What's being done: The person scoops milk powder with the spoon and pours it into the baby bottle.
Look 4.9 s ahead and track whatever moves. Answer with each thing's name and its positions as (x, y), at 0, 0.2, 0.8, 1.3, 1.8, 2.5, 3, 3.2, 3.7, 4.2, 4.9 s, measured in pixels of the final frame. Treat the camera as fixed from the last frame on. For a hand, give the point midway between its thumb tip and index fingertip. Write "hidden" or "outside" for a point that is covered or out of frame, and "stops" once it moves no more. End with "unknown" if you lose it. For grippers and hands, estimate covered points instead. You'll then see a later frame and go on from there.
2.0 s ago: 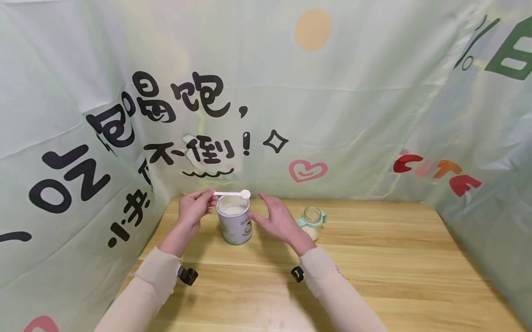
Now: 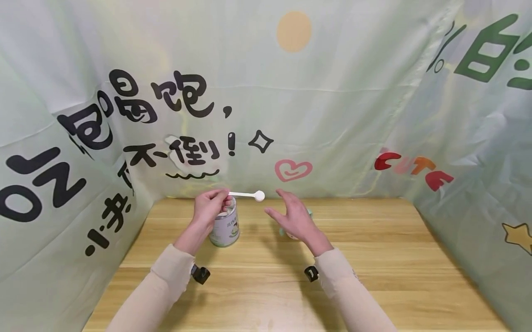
white plastic measuring spoon: (248, 195) (249, 195) (256, 196) (262, 196) (267, 196) (272, 199) (278, 201) (280, 202) (281, 203) stops
left hand: (233, 191) (235, 192) (242, 191) (248, 190) (253, 190) (260, 192) (266, 195) (268, 196) (270, 197) (272, 197) (275, 199)
right hand: (276, 200) (278, 201) (284, 201) (289, 201) (293, 202) (296, 204) (299, 207) (300, 209) (301, 212) stops

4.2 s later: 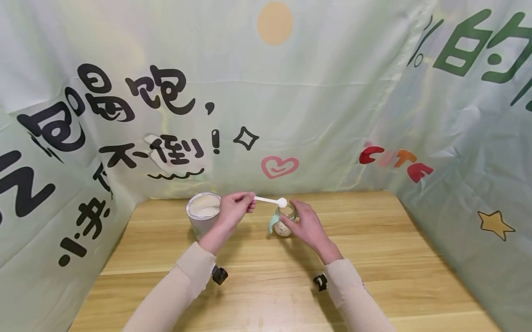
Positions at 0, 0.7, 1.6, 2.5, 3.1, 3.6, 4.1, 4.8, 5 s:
left hand: (259, 195) (262, 197) (264, 198) (265, 202) stops

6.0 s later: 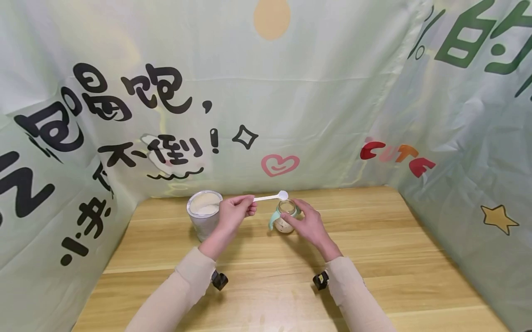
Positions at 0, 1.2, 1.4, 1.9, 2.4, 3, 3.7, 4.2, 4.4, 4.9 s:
white plastic measuring spoon: (271, 197) (251, 189) (244, 188) (230, 190) (216, 190) (204, 193) (192, 200) (193, 202) (195, 203) (197, 204)
left hand: (258, 198) (239, 192) (231, 191) (216, 193) (202, 194) (188, 197) (177, 204) (178, 204) (181, 204) (189, 207)
right hand: (291, 208) (286, 202) (283, 199) (272, 197) (257, 197) (241, 200) (221, 204) stops

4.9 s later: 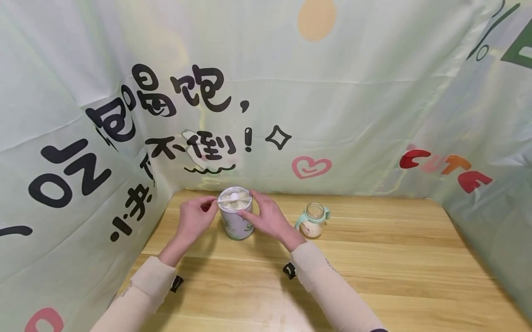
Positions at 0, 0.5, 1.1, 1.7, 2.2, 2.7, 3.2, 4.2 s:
left hand: (220, 201) (223, 205) (224, 209) (229, 205) (231, 202) (218, 192) (211, 194) (214, 192)

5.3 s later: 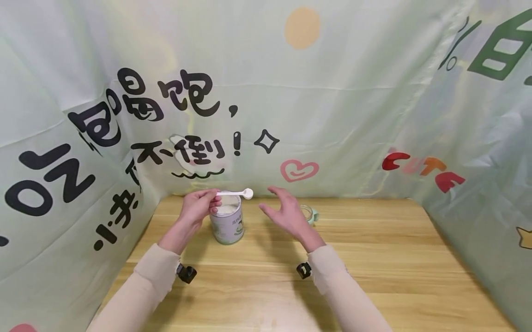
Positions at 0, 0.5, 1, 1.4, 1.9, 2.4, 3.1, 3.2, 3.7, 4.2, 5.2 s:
white plastic measuring spoon: (235, 194) (248, 192) (261, 193) (273, 196) (281, 197) (284, 200) (289, 203) (290, 203) stops
left hand: (221, 192) (234, 190) (248, 190) (261, 192) (268, 194) (272, 197) (278, 199) (278, 199) (281, 199) (281, 201) (283, 206)
right hand: (268, 197) (283, 197) (294, 200) (303, 203) (308, 206) (308, 212) stops

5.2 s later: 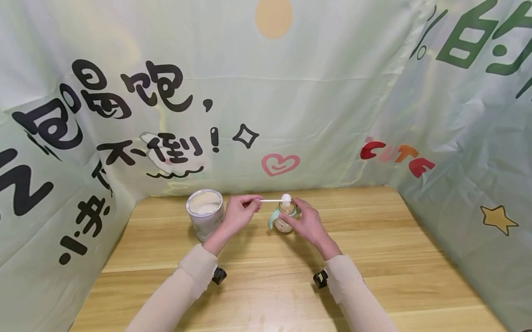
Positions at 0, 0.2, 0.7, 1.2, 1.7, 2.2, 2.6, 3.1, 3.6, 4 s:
white plastic measuring spoon: (275, 200) (275, 200) (276, 201) (275, 200) (271, 196) (262, 191) (254, 188) (238, 185) (212, 186) (196, 192)
left hand: (265, 201) (265, 201) (266, 202) (266, 201) (260, 193) (249, 188) (240, 186) (223, 184) (197, 185) (181, 189)

